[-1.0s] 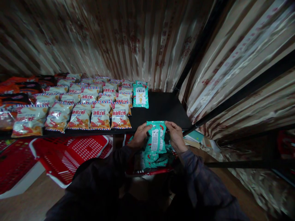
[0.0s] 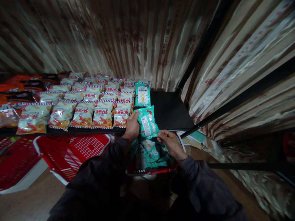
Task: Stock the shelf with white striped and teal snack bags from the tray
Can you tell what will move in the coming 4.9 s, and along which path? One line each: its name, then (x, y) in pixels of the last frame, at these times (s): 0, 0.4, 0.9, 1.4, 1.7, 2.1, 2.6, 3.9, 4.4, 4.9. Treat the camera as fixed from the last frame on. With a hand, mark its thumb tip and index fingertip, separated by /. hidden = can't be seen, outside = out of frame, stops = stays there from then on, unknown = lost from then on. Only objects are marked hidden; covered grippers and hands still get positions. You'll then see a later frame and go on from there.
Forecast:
teal snack bag: (147, 123) (154, 119) (157, 118) (163, 132) (165, 132) (160, 122) (160, 115) (151, 105) (146, 103) (143, 103)
left hand: (140, 108)/(142, 112) (147, 112)/(147, 112) (156, 124)/(155, 120) (159, 137)/(163, 132) (160, 137)/(163, 134) (155, 129)/(155, 123) (156, 129)/(158, 120) (143, 114)/(145, 108) (143, 115)/(144, 105) (142, 114)/(142, 106)
right hand: (158, 133)/(158, 133) (161, 131)/(162, 129) (167, 125)/(166, 123) (170, 118)/(168, 120) (173, 117)/(171, 119) (166, 124)/(164, 121) (162, 128)/(165, 117) (152, 112)/(156, 107) (149, 109)/(152, 105) (146, 109)/(149, 105)

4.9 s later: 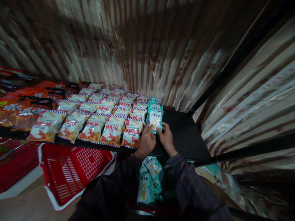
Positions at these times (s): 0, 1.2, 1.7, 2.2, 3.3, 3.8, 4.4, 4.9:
left hand: (152, 134)/(153, 124) (151, 134)/(153, 125) (151, 133)/(153, 125) (152, 134)/(154, 125) (156, 142)/(162, 136) (159, 172)/(167, 172) (149, 170)/(152, 166) (151, 173)/(153, 167)
right hand: (158, 128)/(160, 124) (158, 129)/(160, 124) (158, 129)/(160, 124) (158, 129)/(160, 123) (160, 158)/(157, 159) (160, 167)/(157, 161) (156, 164)/(158, 156) (159, 164)/(159, 165)

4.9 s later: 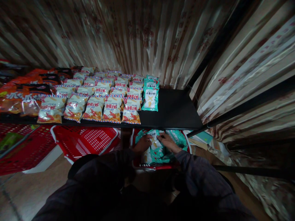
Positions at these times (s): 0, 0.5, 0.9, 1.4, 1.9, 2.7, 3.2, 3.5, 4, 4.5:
teal snack bag: (155, 141) (158, 144) (158, 146) (159, 142) (159, 136) (160, 131) (164, 128) (162, 127) (160, 121) (160, 121)
right hand: (157, 136)/(157, 138) (158, 145)/(156, 136) (160, 149)/(156, 141) (162, 139)/(158, 137) (161, 135)/(159, 133) (170, 119)/(167, 122) (173, 116)/(171, 119) (172, 116)/(170, 119) (165, 125)/(162, 123) (167, 123)/(164, 126)

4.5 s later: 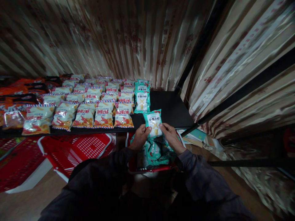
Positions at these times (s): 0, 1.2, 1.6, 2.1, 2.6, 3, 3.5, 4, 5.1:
teal snack bag: (153, 123) (155, 122) (155, 119) (153, 121) (153, 123) (155, 127) (159, 130) (157, 131) (153, 123)
left hand: (153, 127)/(152, 126) (151, 125)/(149, 118) (148, 122)/(149, 115) (148, 122)/(149, 118) (154, 124)/(151, 121) (156, 128)/(154, 123) (159, 130)/(158, 126) (153, 125)/(154, 128) (148, 118)/(148, 123)
right hand: (159, 125)/(157, 128) (161, 122)/(159, 126) (161, 121)/(159, 120) (159, 125)/(155, 121) (156, 127)/(153, 124) (165, 117)/(163, 119) (164, 118)/(165, 120) (163, 118)/(163, 122) (157, 126)/(155, 124)

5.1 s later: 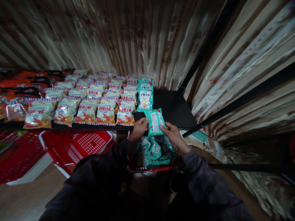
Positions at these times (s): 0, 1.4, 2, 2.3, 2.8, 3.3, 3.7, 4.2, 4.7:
teal snack bag: (155, 122) (158, 118) (161, 113) (161, 113) (161, 113) (155, 107) (149, 106) (146, 106) (146, 106)
left hand: (151, 117)/(150, 122) (158, 123)/(154, 118) (158, 125)/(158, 114) (157, 127)/(159, 116) (155, 122)/(153, 118) (147, 117)/(146, 113) (142, 115)/(141, 108) (143, 117)/(140, 106) (144, 119)/(138, 106)
right hand: (159, 126)/(158, 123) (166, 122)/(164, 120) (168, 123)/(166, 114) (165, 122)/(164, 115) (166, 117)/(162, 116) (156, 115)/(156, 112) (150, 113)/(151, 111) stops

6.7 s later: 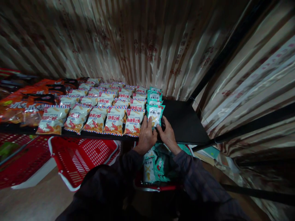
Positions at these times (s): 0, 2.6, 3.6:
teal snack bag: (149, 170) (149, 170) (157, 153)
right hand: (158, 125)/(163, 116) (157, 155)/(155, 152) (168, 142)/(167, 139)

